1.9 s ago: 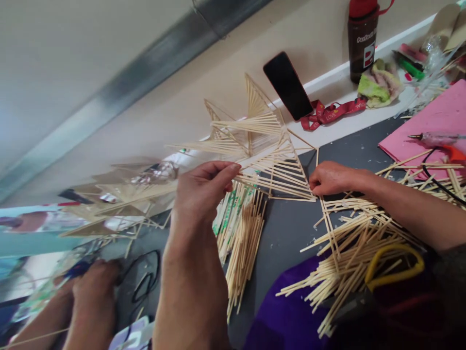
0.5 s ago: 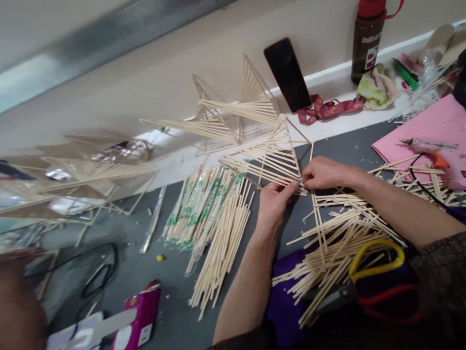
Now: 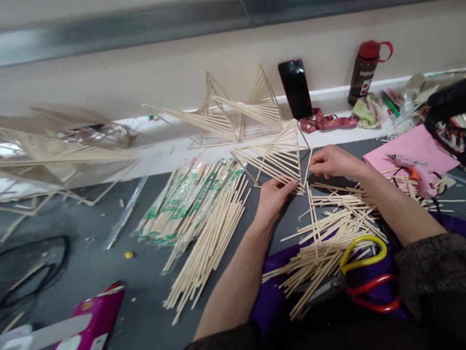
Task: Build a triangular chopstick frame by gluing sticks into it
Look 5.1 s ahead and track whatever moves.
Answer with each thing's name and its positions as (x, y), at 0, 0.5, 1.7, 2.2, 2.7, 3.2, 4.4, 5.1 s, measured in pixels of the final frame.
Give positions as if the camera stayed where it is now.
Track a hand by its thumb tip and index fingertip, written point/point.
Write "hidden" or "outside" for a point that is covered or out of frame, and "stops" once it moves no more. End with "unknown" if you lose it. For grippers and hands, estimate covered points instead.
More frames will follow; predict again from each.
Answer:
pink hot glue gun: (414, 169) hidden hidden (344, 160) (333, 175) (330, 179) (326, 185) (325, 185)
right hand: (315, 171)/(313, 177) (357, 183)/(356, 186) unknown

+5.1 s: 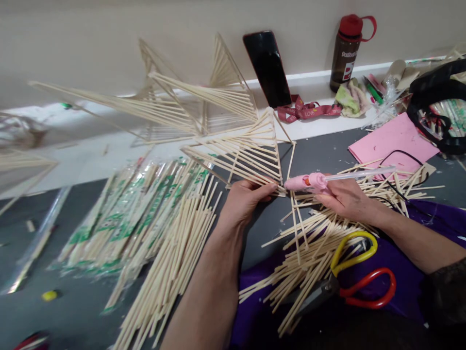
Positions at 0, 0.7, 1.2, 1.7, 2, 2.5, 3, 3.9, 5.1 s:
pink hot glue gun: (310, 183) (311, 183) (311, 183) (312, 183) (312, 183) (316, 179) (414, 154) (421, 145) (397, 146)
right hand: (317, 194)/(315, 196) (318, 194)/(306, 189) (318, 195)/(307, 190) (318, 194)/(308, 190) (319, 195)/(308, 192) (319, 193)/(321, 196) (397, 155)/(404, 159) (417, 146)/(421, 150) (286, 187)/(281, 189)

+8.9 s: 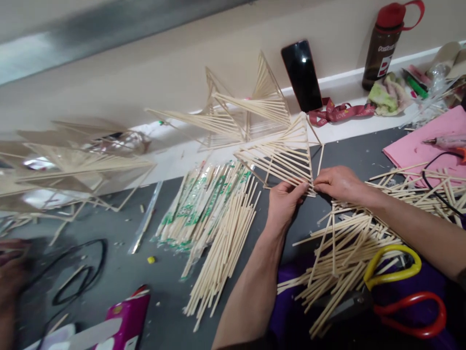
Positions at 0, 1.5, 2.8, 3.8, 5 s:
triangular chopstick frame: (288, 157) (287, 161) (298, 153) (298, 166) (295, 165)
single wooden chopstick: (275, 172) (277, 176) (286, 168) (268, 159) (273, 161)
left hand: (310, 183)/(307, 185) (249, 187)/(235, 177) (264, 152)/(269, 149) (281, 135)/(283, 133) (280, 140)/(284, 133)
right hand: (316, 186)/(313, 190) (331, 198)/(331, 198) (335, 152)/(324, 132) (308, 196)/(304, 200) (296, 121)/(293, 120)

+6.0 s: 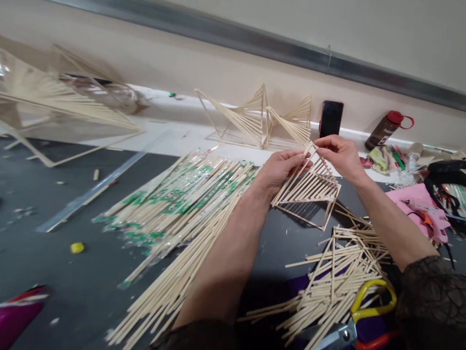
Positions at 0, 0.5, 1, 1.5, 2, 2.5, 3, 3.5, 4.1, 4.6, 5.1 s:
left hand: (311, 156)/(310, 157) (313, 157)/(311, 159) (313, 156)/(311, 159) (315, 156)/(311, 158) (311, 147)/(311, 142) (312, 146)/(314, 141) (307, 148)/(301, 153) (312, 157)/(311, 159) stops

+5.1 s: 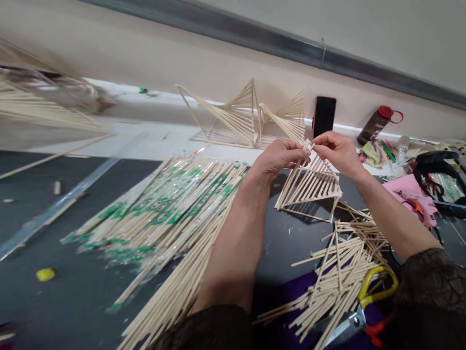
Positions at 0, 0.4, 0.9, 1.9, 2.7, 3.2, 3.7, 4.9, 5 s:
pink hot glue gun: (419, 204) (419, 204) (419, 204) (419, 204) (419, 204) (419, 204) (419, 204) (369, 145) (365, 146)
right hand: (313, 146)/(311, 148) (317, 149)/(315, 149) (316, 149)/(315, 149) (312, 146)/(309, 146) (319, 141)/(316, 141) (376, 168)/(372, 169) (447, 191)/(440, 195) (372, 153)/(362, 147) (371, 154)/(360, 148)

